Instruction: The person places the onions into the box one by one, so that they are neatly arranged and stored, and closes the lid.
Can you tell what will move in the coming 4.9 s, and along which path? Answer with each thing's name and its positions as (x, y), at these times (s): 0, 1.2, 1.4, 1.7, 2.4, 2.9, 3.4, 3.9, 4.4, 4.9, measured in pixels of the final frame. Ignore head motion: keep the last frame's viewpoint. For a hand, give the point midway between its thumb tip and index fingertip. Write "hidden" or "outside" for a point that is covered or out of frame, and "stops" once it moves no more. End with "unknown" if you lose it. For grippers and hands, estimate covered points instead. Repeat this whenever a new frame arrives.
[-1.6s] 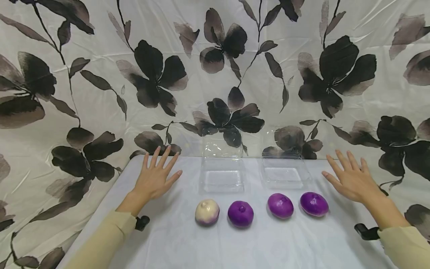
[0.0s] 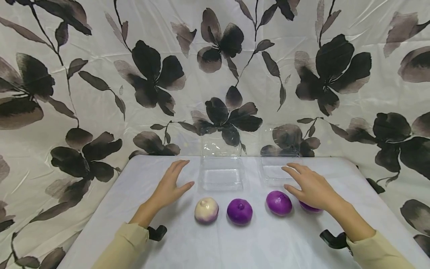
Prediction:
purple onion: (239, 211) (239, 211) (239, 211) (239, 211) (239, 211) (239, 210) (239, 209) (239, 202) (237, 195) (234, 188)
left hand: (185, 171) (186, 166) (185, 168) (187, 170) (192, 171) (194, 172) stops
right hand: (276, 176) (242, 190) (238, 192) (233, 195) (230, 205) (229, 208) (229, 206) (230, 199) (228, 193) (224, 186)

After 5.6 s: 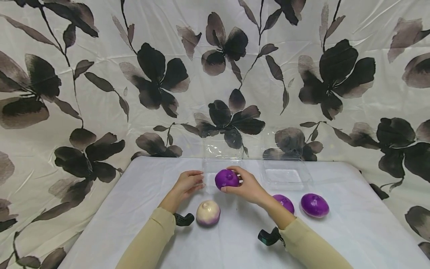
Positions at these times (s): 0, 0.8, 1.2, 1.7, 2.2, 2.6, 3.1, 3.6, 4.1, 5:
purple onion: (227, 180) (219, 174) (217, 173) (216, 172) (216, 175) stops
right hand: (217, 178) (210, 172) (209, 171) (208, 170) (207, 173) (206, 174) (207, 174) (210, 171) (212, 174) (210, 190)

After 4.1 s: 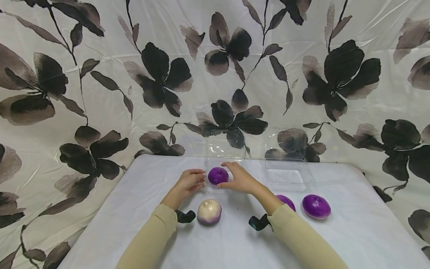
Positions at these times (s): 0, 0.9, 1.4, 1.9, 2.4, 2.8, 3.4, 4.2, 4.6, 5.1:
cream onion with purple base: (209, 211) (209, 211) (209, 211) (209, 211) (209, 212) (209, 212) (212, 212) (222, 204) (228, 197) (235, 188)
right hand: (214, 174) (211, 189) (211, 196) (206, 206) (203, 209) (201, 210) (204, 210) (214, 203) (219, 196) (227, 186)

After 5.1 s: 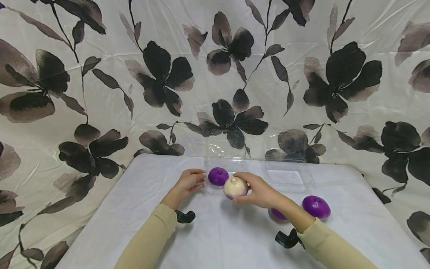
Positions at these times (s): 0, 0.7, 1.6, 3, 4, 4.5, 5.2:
cream onion with purple base: (235, 188) (242, 175) (242, 171) (236, 175) stops
right hand: (227, 186) (234, 174) (233, 168) (228, 174) (243, 146) (240, 143) (240, 141)

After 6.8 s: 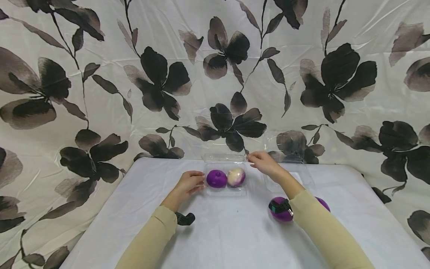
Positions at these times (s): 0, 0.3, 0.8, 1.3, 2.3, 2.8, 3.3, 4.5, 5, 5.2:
right hand: (241, 157) (240, 160) (242, 168) (242, 175) (242, 180) stops

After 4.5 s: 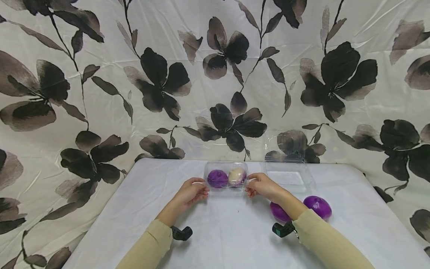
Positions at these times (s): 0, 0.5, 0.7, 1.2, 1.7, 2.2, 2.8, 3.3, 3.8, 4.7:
left hand: (200, 182) (200, 182) (200, 182) (199, 182) (199, 182) (193, 181) (194, 178) (210, 175) (230, 173) (254, 167)
right hand: (241, 180) (240, 180) (241, 180) (241, 181) (240, 181) (247, 181) (261, 180) (276, 179) (292, 184) (307, 198)

